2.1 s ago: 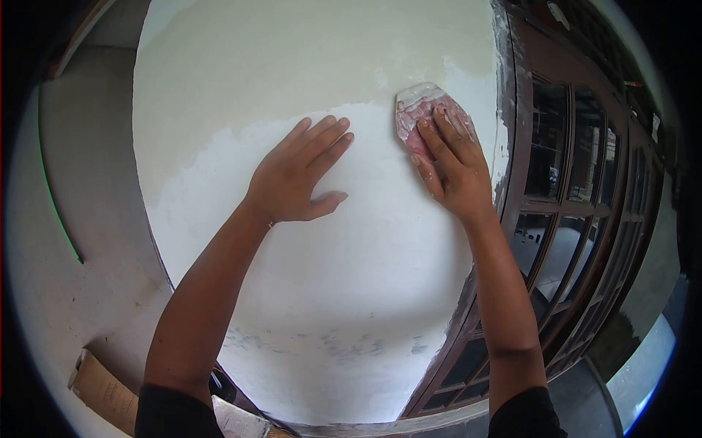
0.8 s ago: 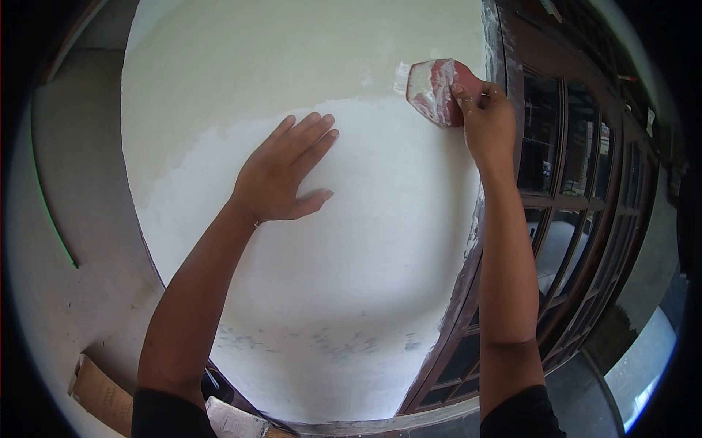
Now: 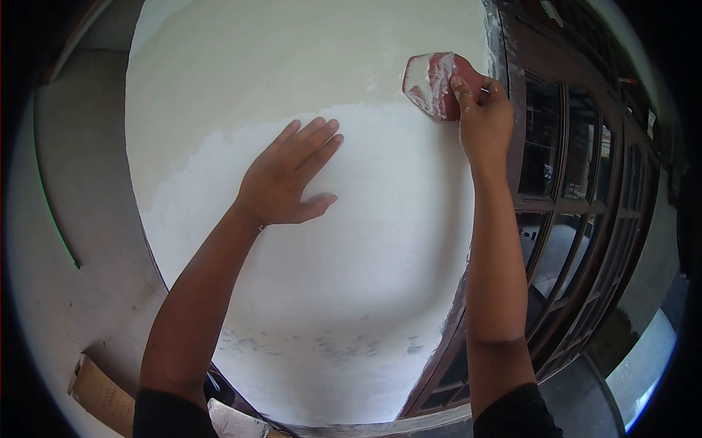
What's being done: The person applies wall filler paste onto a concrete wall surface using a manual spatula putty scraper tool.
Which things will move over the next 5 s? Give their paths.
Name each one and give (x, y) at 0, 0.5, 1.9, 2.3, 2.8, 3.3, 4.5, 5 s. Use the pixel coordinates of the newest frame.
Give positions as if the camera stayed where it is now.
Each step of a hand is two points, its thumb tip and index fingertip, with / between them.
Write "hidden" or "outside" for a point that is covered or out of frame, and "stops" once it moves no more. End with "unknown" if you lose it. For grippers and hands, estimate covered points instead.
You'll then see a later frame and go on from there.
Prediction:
red plastic putty scraper: (441, 87) (459, 94) (491, 93) (495, 77) (468, 62) (489, 81) (478, 85) (436, 87)
right hand: (461, 83)/(468, 87) (474, 91)/(484, 91) (506, 92)/(505, 94) (503, 75)/(505, 79) (491, 63)/(492, 67) (503, 82)/(504, 83) (494, 87)/(495, 90) (457, 88)/(461, 87)

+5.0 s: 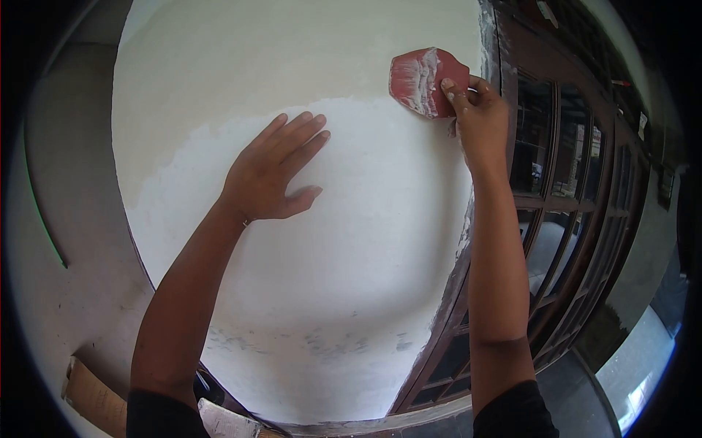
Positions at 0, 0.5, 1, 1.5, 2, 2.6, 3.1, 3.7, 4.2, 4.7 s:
red plastic putty scraper: (428, 82) (440, 89) (466, 101) (495, 102) (493, 127) (346, 365) outside outside outside outside
right hand: (450, 83)/(453, 83) (455, 93)/(461, 94) (480, 104)/(484, 104) (503, 101)/(503, 103) (508, 136)/(509, 137) (354, 372)/(353, 361) outside outside outside outside

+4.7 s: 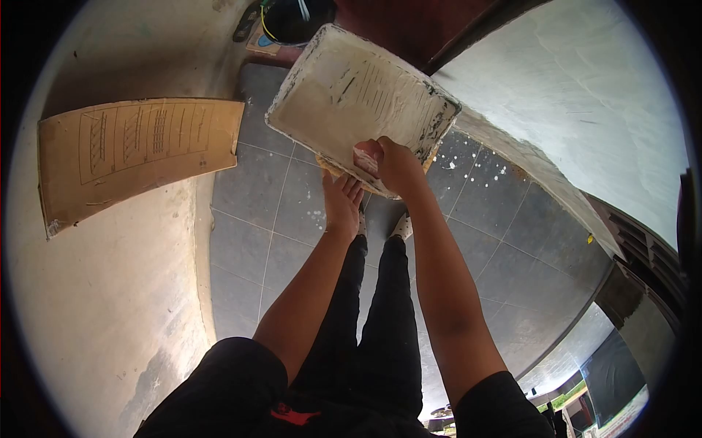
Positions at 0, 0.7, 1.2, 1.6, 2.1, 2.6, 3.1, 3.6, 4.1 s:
red plastic putty scraper: (370, 158) (386, 157) (406, 169) (410, 170) (565, 193) hidden hidden hidden hidden
left hand: (320, 170)/(348, 173) (316, 169)/(346, 172) (307, 183)/(332, 185) (305, 187)/(330, 186) (279, 178)/(325, 126) unknown
right hand: (379, 155)/(380, 144) (399, 152)/(401, 146) (419, 169)/(414, 158) (443, 168)/(420, 157) (602, 218)/(583, 177) unknown

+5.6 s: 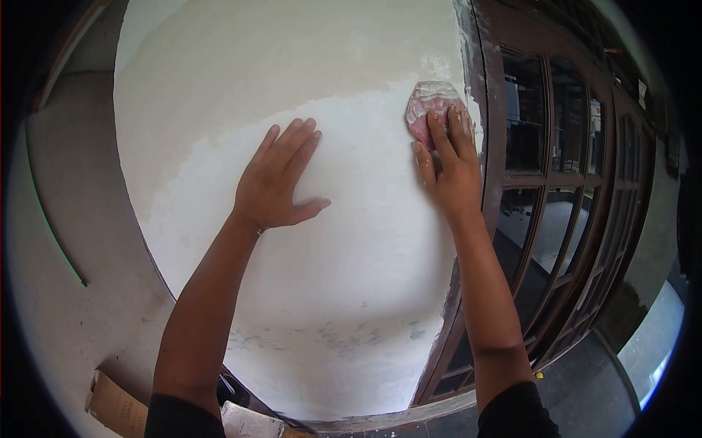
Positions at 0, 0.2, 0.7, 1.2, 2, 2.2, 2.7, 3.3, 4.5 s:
red plastic putty scraper: (437, 115) (449, 95) (449, 91) (450, 111) (431, 107) (438, 125) (428, 102) (450, 81) (435, 100)
right hand: (418, 143)/(432, 114) (429, 122)/(442, 94) (431, 115)/(446, 88) (429, 135)/(443, 107) (411, 137)/(426, 109) (416, 154)/(431, 124) (408, 137)/(420, 105) (472, 77)/(468, 82) (451, 99)/(464, 105)

